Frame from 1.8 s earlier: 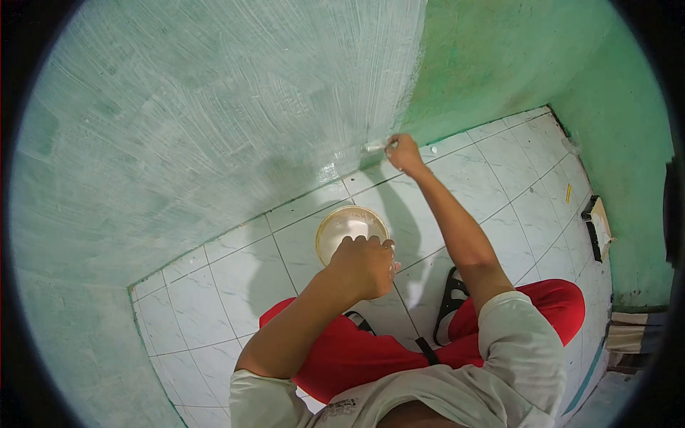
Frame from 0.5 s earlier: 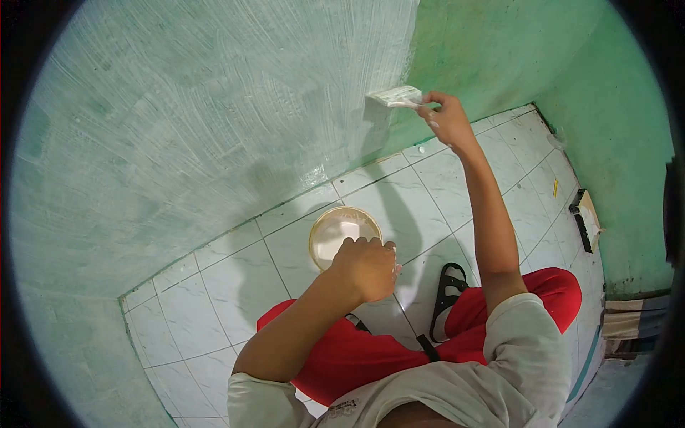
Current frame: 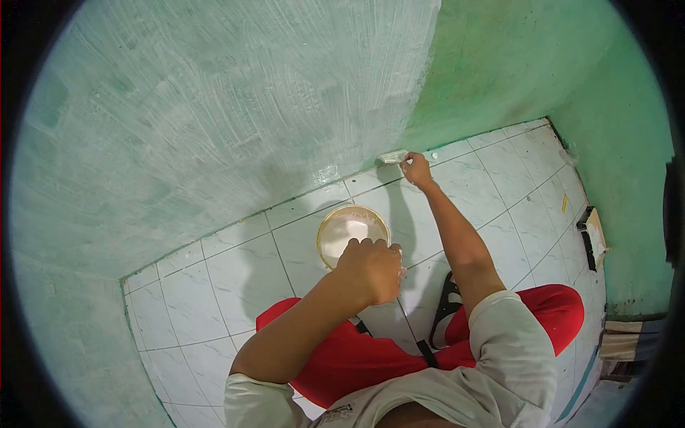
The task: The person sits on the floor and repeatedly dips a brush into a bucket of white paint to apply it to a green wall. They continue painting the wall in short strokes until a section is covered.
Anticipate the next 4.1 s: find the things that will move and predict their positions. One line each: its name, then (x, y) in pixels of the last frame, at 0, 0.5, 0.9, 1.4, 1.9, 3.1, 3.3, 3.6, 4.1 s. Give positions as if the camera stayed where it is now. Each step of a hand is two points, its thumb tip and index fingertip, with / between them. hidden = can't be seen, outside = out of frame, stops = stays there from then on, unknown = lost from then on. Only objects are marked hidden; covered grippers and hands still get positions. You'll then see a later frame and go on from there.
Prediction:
white paintbrush: (397, 158) (414, 142) (369, 232) (347, 252) (358, 228) (379, 218) stops
left hand: (400, 271)/(385, 255) (408, 285)/(400, 267) (410, 327)/(412, 303) (402, 327)/(405, 301) (410, 329)/(417, 303) (398, 302)/(389, 284) (394, 299)/(385, 282) stops
right hand: (401, 162)/(406, 160) (424, 143)/(429, 138) (389, 234)/(377, 226) (362, 249)/(350, 248) (372, 230)/(372, 226) (409, 216)/(401, 210) stops

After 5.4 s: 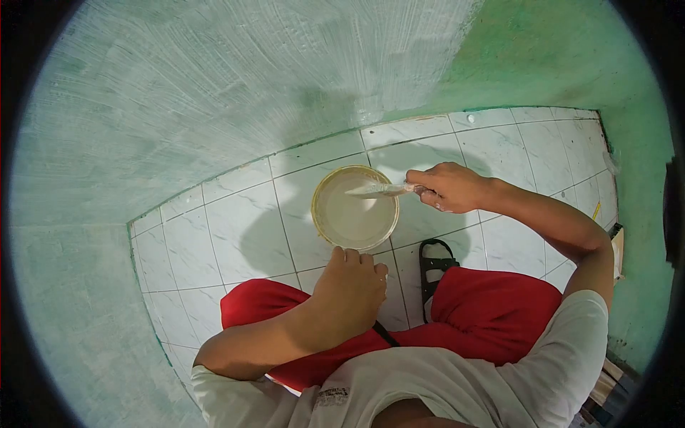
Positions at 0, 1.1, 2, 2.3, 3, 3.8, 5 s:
white paintbrush: (390, 190) (392, 192) (420, 140) (403, 139) (400, 130) (408, 131) (416, 123)
left hand: (377, 299)/(369, 276) (377, 299)/(369, 277) (382, 290)/(373, 267) (382, 285)/(375, 262) (377, 289)/(372, 262) (377, 290)/(370, 267) (378, 294)/(372, 269)
right hand: (425, 192)/(419, 186) (428, 189)/(429, 182) (423, 155)/(427, 162) (406, 152)/(410, 156) (401, 137)/(403, 149) (412, 140)/(412, 154) (422, 133)/(423, 148)

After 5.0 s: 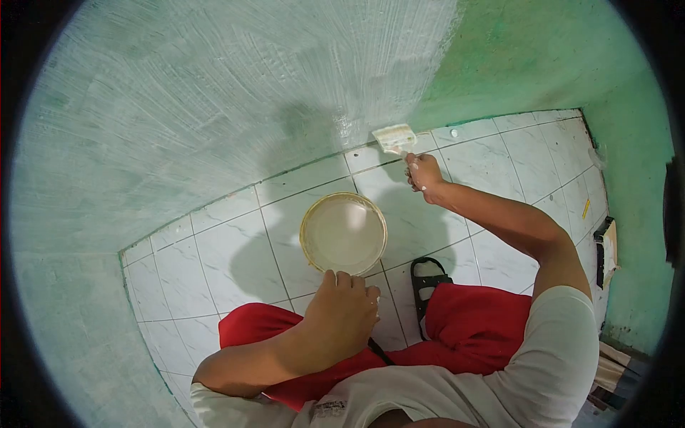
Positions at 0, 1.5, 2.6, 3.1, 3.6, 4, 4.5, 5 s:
white paintbrush: (399, 144) (376, 161) (358, 159) (351, 160) (344, 155) (368, 148) (411, 152) (416, 130)
left hand: (372, 320)/(363, 297) (355, 323)/(346, 299) (351, 325)/(342, 301) (348, 324)/(340, 301) (344, 324)/(337, 301) (349, 326)/(341, 302) (366, 321)/(358, 294) (381, 311)/(371, 285)
right hand: (406, 154)/(407, 169) (380, 171)/(383, 182) (359, 164)/(360, 174) (352, 166)/(354, 174) (346, 162)/(348, 171) (368, 149)/(370, 156) (416, 159)/(418, 170) (418, 132)/(421, 143)

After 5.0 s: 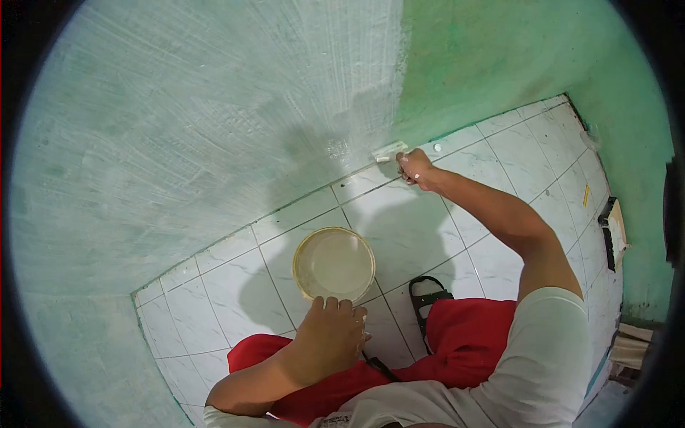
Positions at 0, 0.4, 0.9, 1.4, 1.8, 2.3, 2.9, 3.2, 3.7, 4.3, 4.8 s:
white paintbrush: (393, 154) (411, 166) (397, 166) (399, 153) (410, 165) (415, 146) (405, 163) (406, 161) (415, 166) stops
left hand: (367, 338)/(356, 315) (368, 337)/(354, 313) (363, 334)/(353, 314) (364, 338)/(354, 314) (362, 335)/(349, 312) (360, 338)/(349, 318) (360, 335)/(348, 314) (360, 335)/(348, 315) (355, 339)/(342, 318) stops
right hand: (396, 156)/(400, 166) (420, 172)/(423, 180) (399, 169)/(402, 177) (403, 159)/(409, 170) (416, 170)/(420, 180) (422, 151)/(425, 162) (406, 166)/(410, 175) (412, 167)/(413, 178) (423, 173)/(425, 184) stops

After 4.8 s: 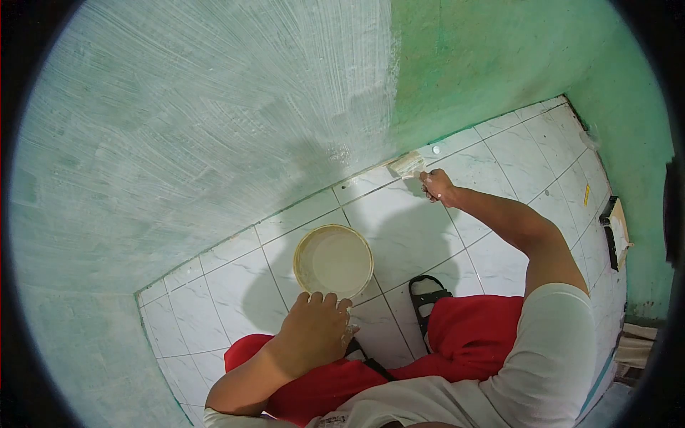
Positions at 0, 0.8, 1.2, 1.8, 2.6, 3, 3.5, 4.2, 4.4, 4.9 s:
white paintbrush: (411, 168) (404, 158) (420, 135) (418, 137) (344, 261) (330, 268) stops
left hand: (352, 331)/(339, 309) (353, 327)/(339, 306) (349, 324)/(337, 303) (349, 323)/(333, 302) (365, 360)/(358, 342) (350, 357)/(339, 340) (339, 361)/(331, 343) stops
right hand: (420, 176)/(423, 184) (407, 160)/(410, 169) (434, 143)/(436, 154) (423, 136)/(429, 146) (370, 257)/(355, 250) (343, 257)/(332, 260) (338, 261)/(336, 262) stops

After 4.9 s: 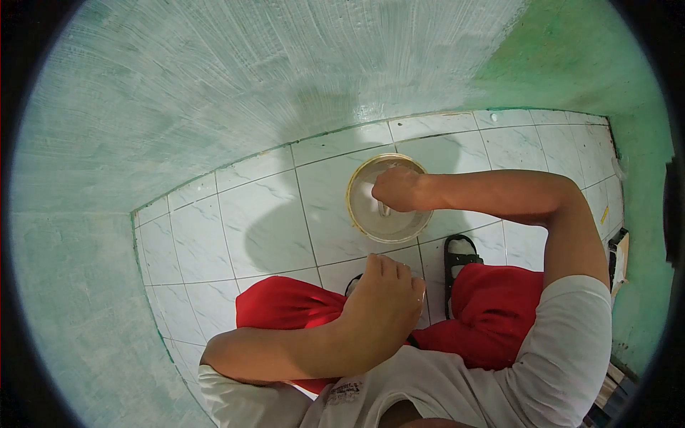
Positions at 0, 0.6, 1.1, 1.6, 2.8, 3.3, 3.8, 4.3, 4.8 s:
white paintbrush: (383, 207) (383, 206) (384, 208) (388, 206) (444, 186) (440, 187) stops
left hand: (404, 310)/(398, 288) (402, 311)/(396, 287) (404, 309)/(398, 284) (407, 304)/(402, 280) (435, 279)/(419, 253) (436, 280)/(421, 256) stops
right hand: (396, 199)/(394, 197) (396, 200)/(394, 198) (393, 202)/(392, 199) (398, 199)/(396, 197) (473, 193)/(467, 184) (476, 193)/(467, 184) (468, 187)/(467, 181) stops

